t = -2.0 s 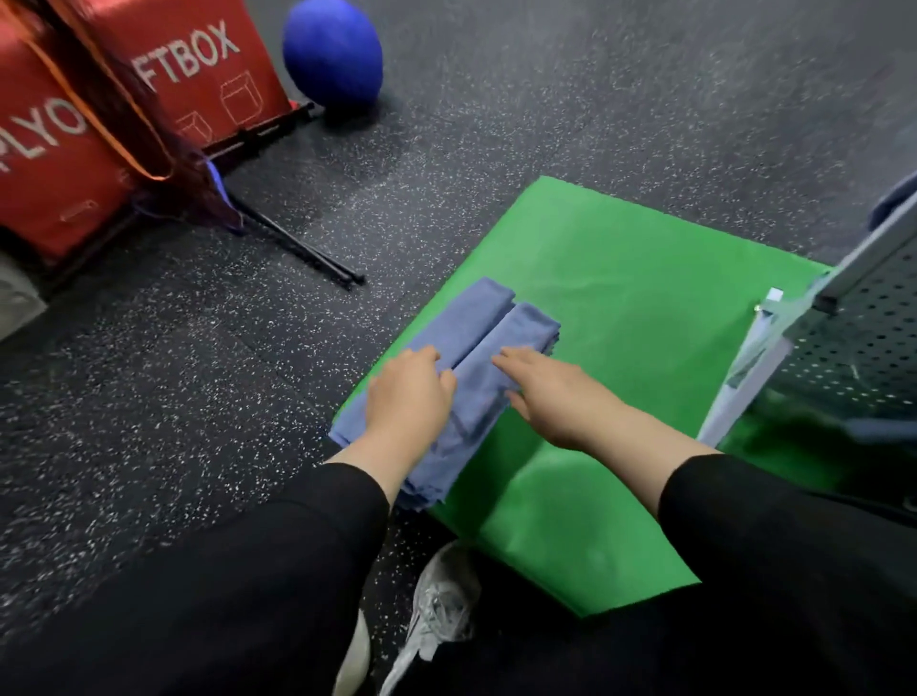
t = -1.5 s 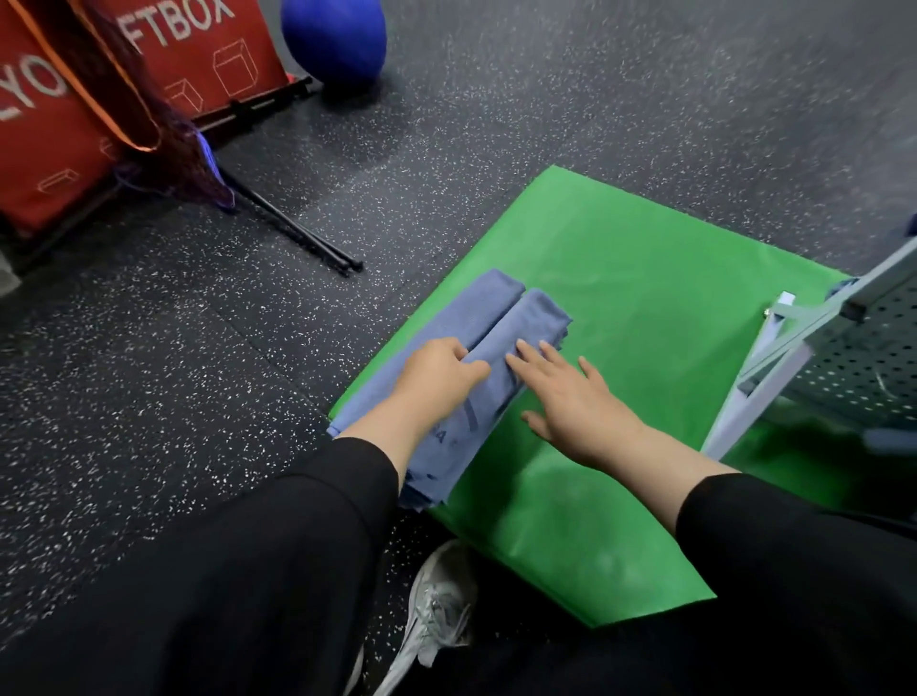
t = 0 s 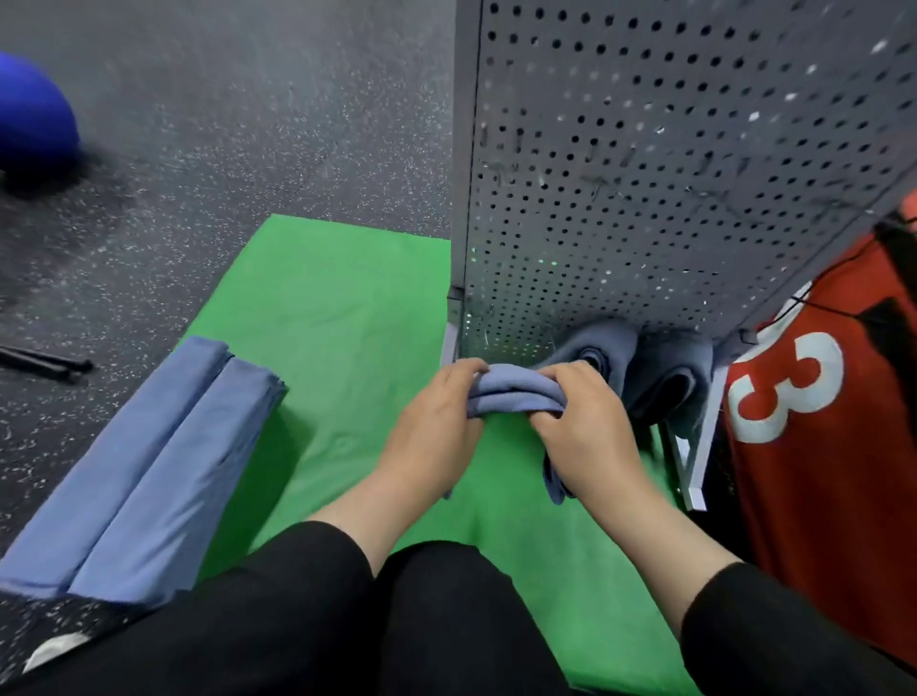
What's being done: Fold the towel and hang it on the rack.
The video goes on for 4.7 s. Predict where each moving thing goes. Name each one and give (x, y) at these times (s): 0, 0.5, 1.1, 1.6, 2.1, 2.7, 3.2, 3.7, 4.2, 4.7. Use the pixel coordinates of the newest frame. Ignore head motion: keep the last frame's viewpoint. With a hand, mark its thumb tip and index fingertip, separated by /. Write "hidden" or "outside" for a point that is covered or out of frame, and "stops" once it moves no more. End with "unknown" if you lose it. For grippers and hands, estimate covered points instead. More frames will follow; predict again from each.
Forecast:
blue folded towel: (513, 390) (568, 344) (554, 351) (555, 359) stops
blue folded towel: (183, 481) (183, 481) (183, 481) (183, 481) (183, 481) (183, 481) (204, 454) (187, 468) (207, 450) (199, 454)
left hand: (468, 414)/(482, 368) (523, 361)/(539, 332) (525, 363)/(534, 339) (529, 381)/(539, 338) (473, 416)/(473, 382) (133, 475)/(137, 471) (170, 464)/(164, 462) (163, 432)/(166, 428) (183, 421)/(214, 411) (180, 427)/(195, 423)
right hand: (539, 407)/(535, 393) (597, 366)/(600, 334) (569, 378)/(574, 347) (559, 387)/(568, 367) (493, 441)/(504, 460) (224, 456)/(214, 415) (247, 473)/(213, 440) (240, 449)/(209, 378) (245, 444)/(232, 373) (236, 422)/(231, 402)

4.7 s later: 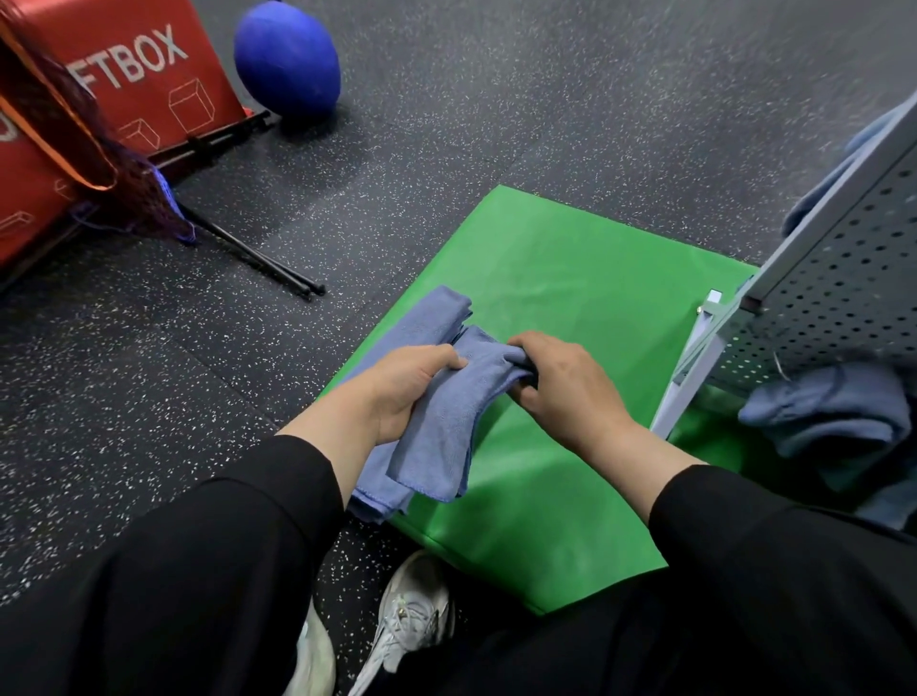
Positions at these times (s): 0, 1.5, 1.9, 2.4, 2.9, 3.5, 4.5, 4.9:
blue folded towel: (458, 399) (800, 351) (759, 374) (743, 391) stops
blue folded towel: (408, 333) (408, 333) (408, 333) (408, 333) (408, 333) (390, 369) (425, 356) (607, 360)
left hand: (471, 371)/(473, 371) (737, 359)/(759, 336) (721, 405)/(741, 350) (706, 448)/(707, 405) (466, 392)/(467, 384) (367, 368)/(356, 364) (426, 315)/(421, 305) (618, 385)/(599, 297)
right hand: (511, 381)/(508, 360) (857, 381)/(850, 348) (765, 416)/(783, 378) (801, 424)/(833, 384) (518, 391)/(508, 354) (429, 389)/(409, 358) (482, 336)/(466, 298) (636, 348)/(639, 319)

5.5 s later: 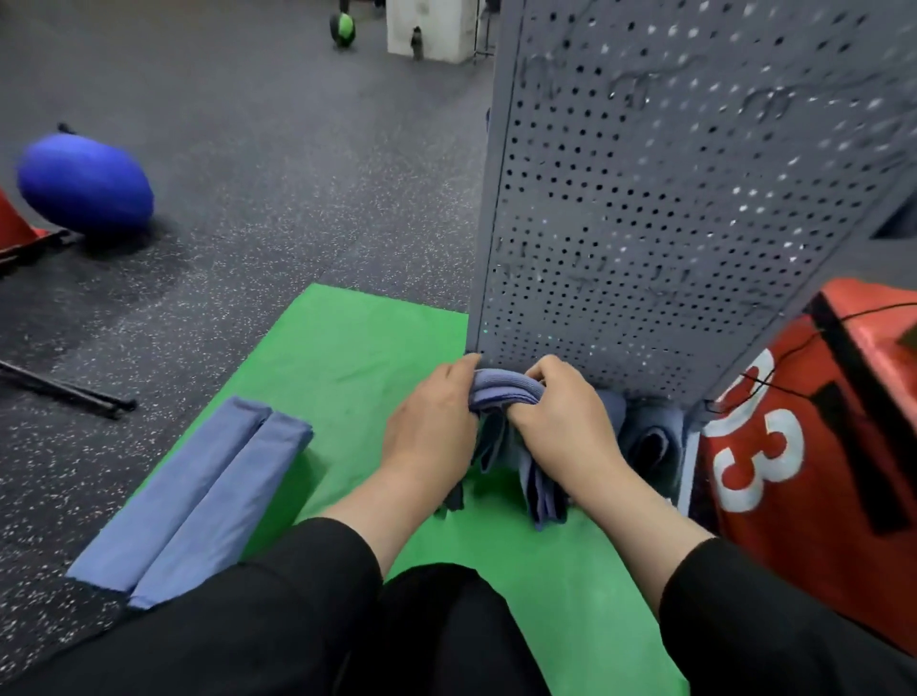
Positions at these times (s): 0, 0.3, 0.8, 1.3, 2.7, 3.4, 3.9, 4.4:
blue folded towel: (506, 390) (526, 361) (526, 256) (512, 263) (493, 306) stops
blue folded towel: (229, 505) (229, 505) (229, 505) (229, 505) (229, 505) (229, 491) (238, 457) (377, 398)
left hand: (456, 404)/(474, 349) (478, 373)/(497, 336) (479, 268)/(497, 226) (473, 274)/(481, 233) (207, 498)/(201, 502) (220, 474)/(225, 476) (212, 442)/(245, 419) (367, 427)/(350, 357)
right hand: (516, 401)/(525, 393) (553, 385)/(546, 362) (562, 277)/(552, 250) (543, 286)/(542, 251) (276, 498)/(252, 472) (279, 492)/(259, 436) (272, 441)/(267, 390) (372, 395)/(394, 395)

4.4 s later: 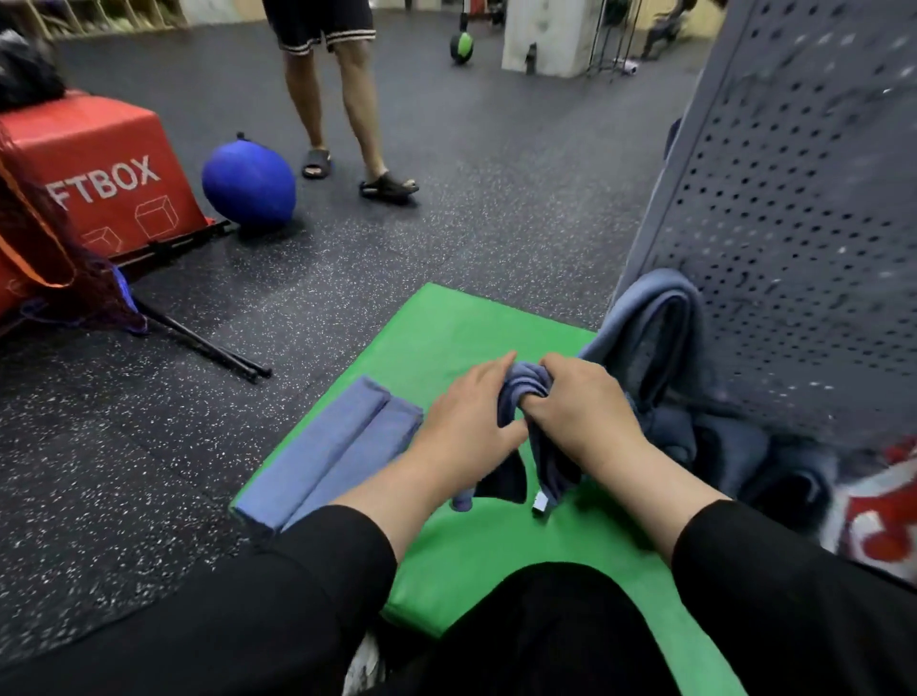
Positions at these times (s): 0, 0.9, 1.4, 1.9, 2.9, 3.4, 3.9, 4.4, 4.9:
blue folded towel: (524, 395) (839, 317) (780, 325) (772, 338) stops
blue folded towel: (365, 459) (365, 459) (365, 459) (365, 459) (365, 459) (386, 456) (477, 404) (754, 407) outside
left hand: (522, 420)/(507, 352) (750, 333)/(779, 291) (750, 357)/(772, 312) (618, 354)/(620, 348) (343, 474)/(344, 469) (376, 437)/(381, 435) (449, 389)/(453, 364) (707, 425)/(717, 356) (873, 345)/(903, 318)
right hand: (529, 391)/(552, 393) (886, 345)/(873, 307) (789, 358)/(782, 316) (687, 362)/(669, 334) (403, 480)/(382, 456) (416, 461)/(402, 407) (506, 400)/(507, 390) (771, 419)/(806, 436) outside

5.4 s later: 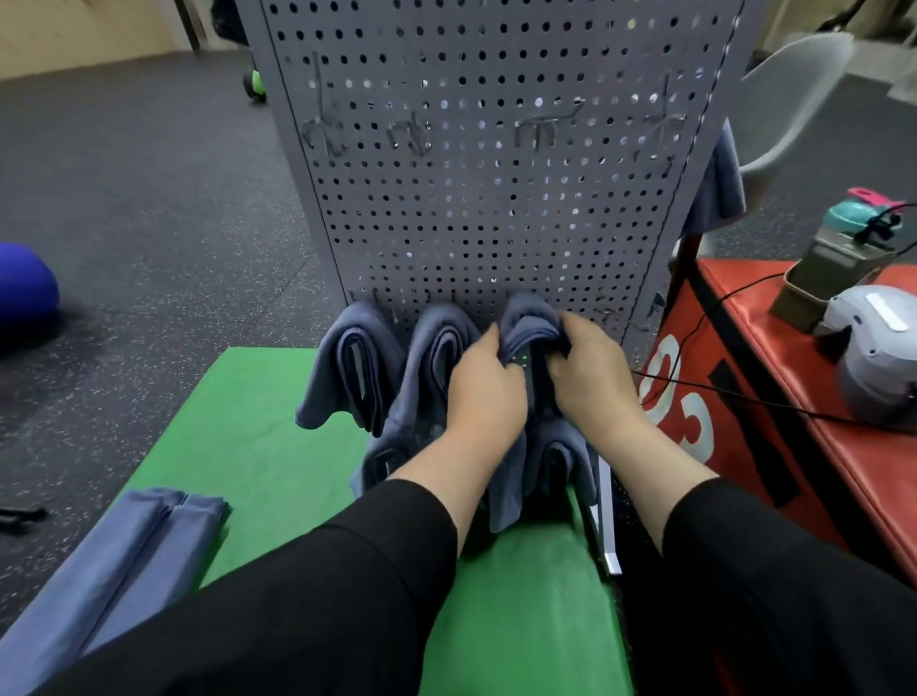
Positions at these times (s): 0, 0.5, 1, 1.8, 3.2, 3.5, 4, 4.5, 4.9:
blue folded towel: (530, 327) (526, 346) stops
blue folded towel: (86, 585) (86, 585) (86, 585) (78, 580) (410, 439) (536, 407) (668, 294) (639, 342) (612, 367)
left hand: (504, 367)/(515, 334) (434, 388)/(443, 382) (24, 587)/(39, 588) (41, 601)/(18, 610) (363, 475)/(378, 413) (494, 445)/(505, 376) (598, 312)/(621, 261) (626, 382)/(611, 312) (560, 353)/(572, 319)
right hand: (554, 352)/(540, 328) (492, 373)/(480, 343) (89, 575)/(88, 550) (101, 597)/(85, 567) (409, 451)/(438, 463) (556, 426)/(563, 419) (710, 328)/(698, 285) (650, 380)/(640, 339) (639, 349)/(628, 315)

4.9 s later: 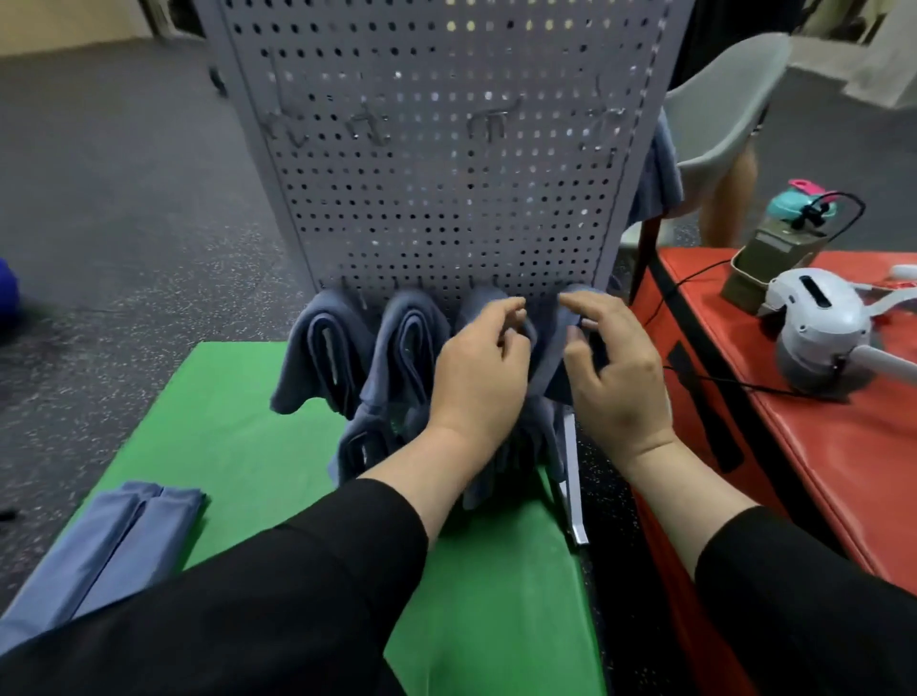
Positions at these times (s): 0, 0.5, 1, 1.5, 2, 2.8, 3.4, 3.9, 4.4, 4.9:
blue folded towel: (143, 552) (143, 552) (143, 552) (143, 552) (131, 575) (105, 538) (164, 485) (323, 375) (464, 274) (583, 158)
left hand: (509, 330)/(520, 299) (23, 537)/(45, 522) (54, 632)/(55, 640) (94, 645)/(91, 629) (110, 610)/(91, 600) (48, 526)/(55, 532) (64, 481)/(77, 441) (283, 426)/(271, 337) (399, 294)/(405, 252) (535, 191)/(545, 196)
right hand: (579, 324)/(570, 293) (98, 530)/(95, 515) (125, 603)/(108, 584) (148, 597)/(125, 581) (148, 591)/(130, 575) (124, 546)/(112, 475) (139, 481)/(160, 470) (286, 386)/(323, 397) (450, 272)/(482, 285) (637, 137)/(630, 126)

